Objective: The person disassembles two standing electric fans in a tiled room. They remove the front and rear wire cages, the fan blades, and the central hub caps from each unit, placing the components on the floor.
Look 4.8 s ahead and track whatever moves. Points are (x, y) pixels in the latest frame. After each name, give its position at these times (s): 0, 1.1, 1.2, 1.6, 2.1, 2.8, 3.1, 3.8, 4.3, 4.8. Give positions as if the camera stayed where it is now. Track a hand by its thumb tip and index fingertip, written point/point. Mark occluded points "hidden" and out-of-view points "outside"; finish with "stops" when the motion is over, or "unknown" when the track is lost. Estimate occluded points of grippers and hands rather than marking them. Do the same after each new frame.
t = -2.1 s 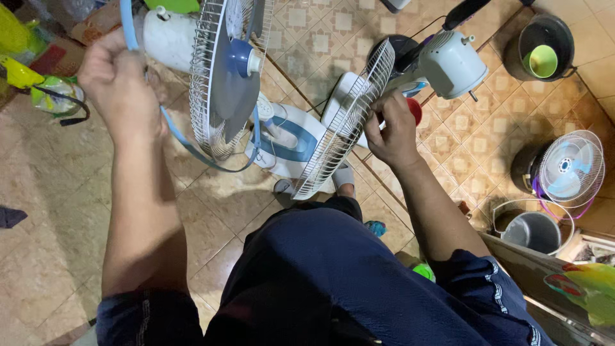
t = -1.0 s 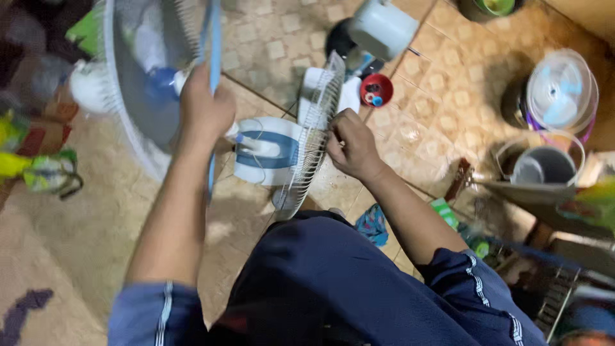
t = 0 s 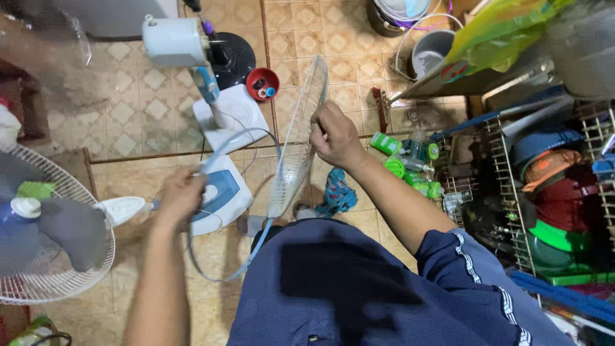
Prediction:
white wire front fan cage: (300, 136) (327, 54) (330, 54) (345, 42) (357, 5) outside outside outside outside outside
light blue plastic cage ring: (234, 204) (217, 115) (205, 110) (213, 59) (239, 6) outside outside outside hidden hidden
left hand: (204, 175)/(205, 172) (276, 101)/(271, 98) (282, 93)/(276, 90) (304, 47)/(296, 48) (312, 9)/(304, 6) outside outside/(261, 1) (268, 0)/(266, 8) unknown
right hand: (315, 125)/(316, 123) (398, 56)/(380, 58) (388, 61)/(380, 64) (374, 83)/(374, 84) (366, 54)/(353, 57) (402, 2)/(393, 2) outside outside outside outside

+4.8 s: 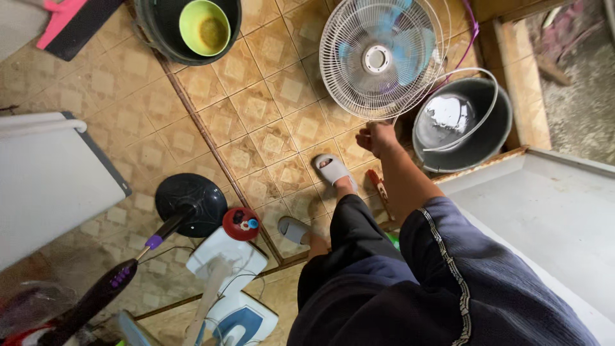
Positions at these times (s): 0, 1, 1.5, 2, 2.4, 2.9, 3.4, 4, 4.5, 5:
white wire front fan cage: (377, 59) (376, 44) stops
light blue plastic cage ring: hidden outside outside (69, 343) (211, 188) (252, 144) (359, 161) (442, 72) (390, 30) (378, 26)
left hand: (186, 328)/(184, 326) outside outside outside outside (163, 255)/(168, 256) (285, 217)/(287, 214) (265, 228)/(261, 223) (287, 214)/(283, 210) (271, 236)/(267, 233)
right hand: (367, 125)/(366, 127) outside outside outside/(166, 344) (315, 202)/(314, 196) (358, 217)/(358, 207) (400, 191)/(399, 186) (450, 145)/(446, 141) (430, 108)/(432, 104) (419, 92)/(419, 90)

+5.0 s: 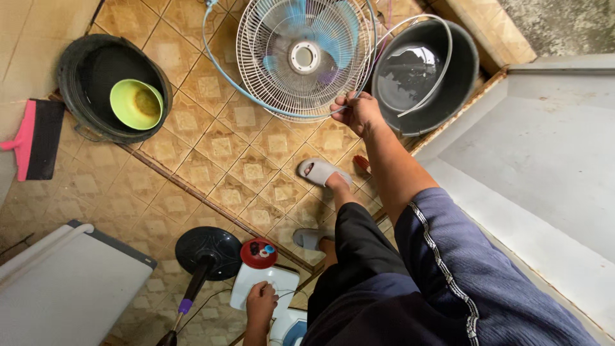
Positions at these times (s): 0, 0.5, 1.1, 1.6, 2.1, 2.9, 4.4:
left hand: (272, 285)/(270, 280) (275, 277)/(275, 273) (287, 329)/(294, 326) outside outside outside outside
right hand: (351, 96)/(350, 95) (328, 141)/(330, 143) (294, 223)/(300, 223) (285, 334)/(285, 325) outside outside outside

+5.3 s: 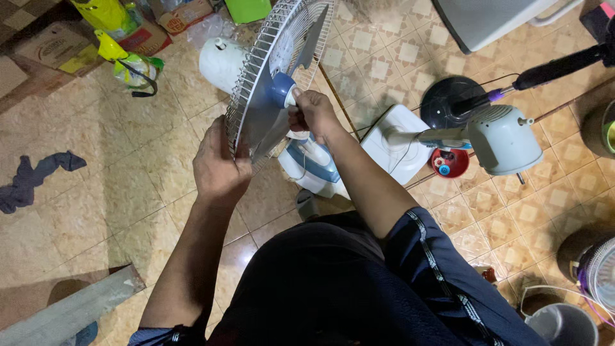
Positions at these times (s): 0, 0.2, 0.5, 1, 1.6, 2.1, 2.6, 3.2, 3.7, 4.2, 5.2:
left hand: (243, 138)/(224, 114) (241, 138)/(229, 114) (240, 141)/(228, 115) (235, 142)/(217, 114) (235, 147)/(216, 114) (231, 144)/(214, 115) (232, 149)/(213, 116) (233, 150)/(212, 117) (234, 154)/(215, 122) stops
right hand: (296, 88)/(295, 104) (290, 96)/(295, 101) (294, 95)/(296, 97) (290, 103)/(294, 98) (292, 96)/(291, 106) (294, 97)/(292, 110) (293, 94)/(292, 106) (291, 101)/(293, 104) (298, 98)/(296, 110) (287, 113)/(296, 98) (290, 108)/(298, 107)

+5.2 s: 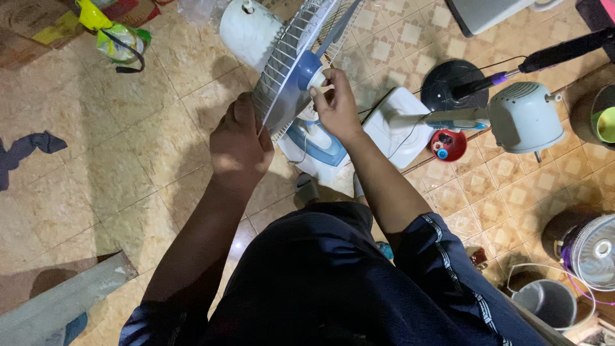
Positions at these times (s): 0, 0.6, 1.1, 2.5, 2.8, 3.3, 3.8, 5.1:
grey three-blade fan propeller with blue hub: (306, 70) (306, 70) (306, 70) (306, 70) (306, 70) (306, 70) (306, 70) (326, 67)
white hub cap: (317, 80) (315, 77) (317, 78) (342, 93) (351, 104) (306, 149) (276, 176) hidden
white and blue standing fan with rear cage: (279, 60) (276, 62) (278, 61) (276, 64) (275, 64) (273, 60) (273, 60) (292, 64)
left hand: (262, 126)/(245, 92) (260, 125)/(246, 93) (264, 128)/(246, 91) (271, 127)/(256, 94) (277, 125)/(259, 96) (324, 161)/(309, 136) (290, 179)/(272, 165) (273, 33)/(261, 10)
right hand: (317, 81)/(322, 80) (325, 72)/(317, 87) (324, 77)/(321, 84) (356, 93)/(342, 92) (366, 103)/(352, 95) (319, 145)/(309, 139) (318, 90)/(317, 90) (322, 54)/(327, 54)

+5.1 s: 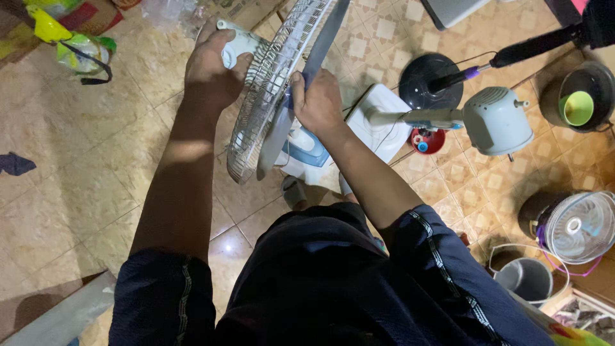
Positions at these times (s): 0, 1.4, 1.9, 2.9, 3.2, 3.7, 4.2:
grey three-blade fan propeller with blue hub: (302, 88) (334, 106) (376, 150) (455, 262) (513, 254) (535, 264) (511, 234)
white and blue standing fan with rear cage: (267, 82) (271, 81) (254, 78) (278, 108) stops
left hand: (245, 56)/(230, 33) (250, 57)/(236, 35) (233, 58)/(224, 37) (327, 224)/(330, 216) (473, 249)/(464, 249) (506, 254)/(502, 250) (511, 231)/(508, 225)
right hand: (296, 75)/(302, 73) (332, 80)/(325, 83) (377, 126)/(363, 127) (463, 243)/(460, 244) (516, 243)/(522, 239) (537, 257)/(541, 248) (484, 272)/(480, 274)

